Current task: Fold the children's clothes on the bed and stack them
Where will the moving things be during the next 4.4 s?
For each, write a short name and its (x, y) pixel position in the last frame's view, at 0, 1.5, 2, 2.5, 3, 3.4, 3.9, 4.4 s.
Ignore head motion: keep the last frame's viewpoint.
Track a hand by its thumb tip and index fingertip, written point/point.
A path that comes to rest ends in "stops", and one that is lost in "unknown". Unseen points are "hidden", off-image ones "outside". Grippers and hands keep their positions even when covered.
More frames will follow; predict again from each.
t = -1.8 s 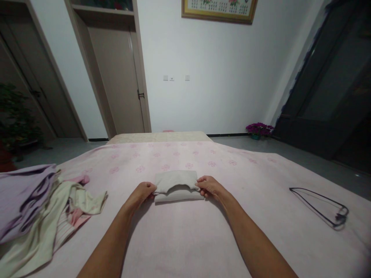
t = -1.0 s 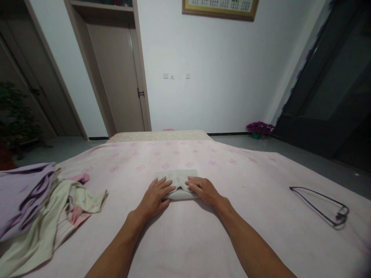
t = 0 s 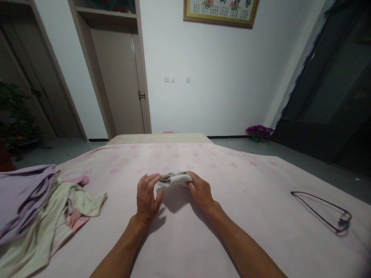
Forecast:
folded light grey garment: (175, 180) hidden (216, 158) stops
left hand: (161, 188)/(161, 178) (162, 188)/(165, 188) (162, 188)/(166, 188) (161, 188)/(166, 189) (161, 188)/(166, 188) (161, 188)/(165, 188) (163, 188)/(162, 180) (160, 200)/(159, 188)

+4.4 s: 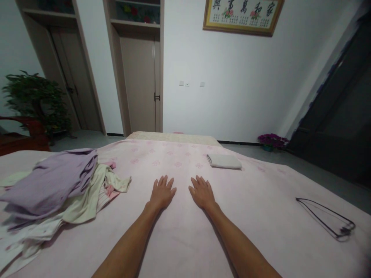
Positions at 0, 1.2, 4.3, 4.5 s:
lilac long-sleeved shirt: (57, 179) (60, 178) (171, 195) (172, 195)
left hand: (175, 188)/(173, 179) (76, 176)/(75, 178) (143, 170)/(141, 170) (152, 174)/(149, 173)

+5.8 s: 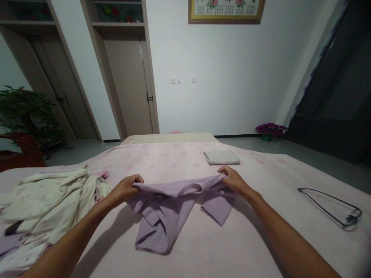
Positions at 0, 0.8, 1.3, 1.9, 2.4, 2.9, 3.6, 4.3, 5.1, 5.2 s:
lilac long-sleeved shirt: (176, 201) (178, 202) (179, 203) (184, 205) (184, 204) (184, 203) (185, 201) (184, 203) (183, 206) (183, 206)

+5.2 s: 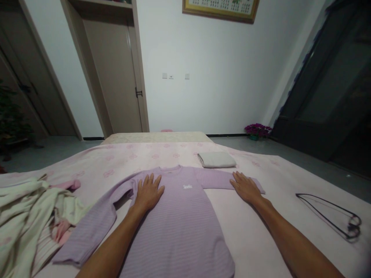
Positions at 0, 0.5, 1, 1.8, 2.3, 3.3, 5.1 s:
lilac long-sleeved shirt: (175, 219) (175, 219) (170, 223) (168, 225) (168, 225) (168, 225) hidden
pile of cream and pink clothes: (28, 218) (28, 218) (28, 218) (28, 218) outside outside outside
left hand: (162, 187)/(159, 177) (156, 207)/(158, 193) (148, 237)/(152, 216) outside/(172, 274) (80, 199)/(93, 194) outside unknown
right hand: (231, 181)/(233, 174) (235, 223)/(224, 214) (234, 260)/(217, 240) (184, 271)/(176, 236) (182, 207)/(178, 200) (184, 212)/(178, 203) (183, 211)/(178, 203)

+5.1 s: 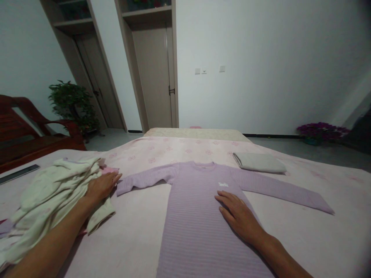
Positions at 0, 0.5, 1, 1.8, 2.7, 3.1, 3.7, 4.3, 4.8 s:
right hand: (222, 207)/(215, 198) (222, 207)/(215, 198) (222, 207)/(215, 199) (221, 207)/(215, 198) (222, 208)/(216, 196) (218, 208)/(217, 193) (231, 204)/(231, 189) (239, 225)/(236, 206) (232, 236)/(227, 214)

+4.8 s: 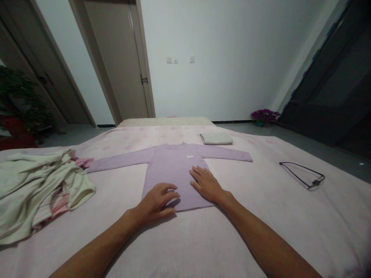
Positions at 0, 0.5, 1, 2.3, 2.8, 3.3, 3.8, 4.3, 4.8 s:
left hand: (174, 210)/(178, 197) (175, 205)/(173, 207) (173, 205)/(174, 206) (177, 208)/(185, 206) (178, 210)/(183, 205) (179, 211)/(185, 206) (182, 205)/(183, 207) (181, 207)/(184, 212) (181, 206)/(183, 206)
right hand: (191, 183)/(190, 172) (190, 203)/(192, 201) (197, 201)/(190, 202) (179, 148)/(177, 147) (178, 144)/(178, 145) (185, 163)/(182, 160) (218, 195)/(210, 194) (215, 192)/(212, 196) (216, 191)/(215, 189)

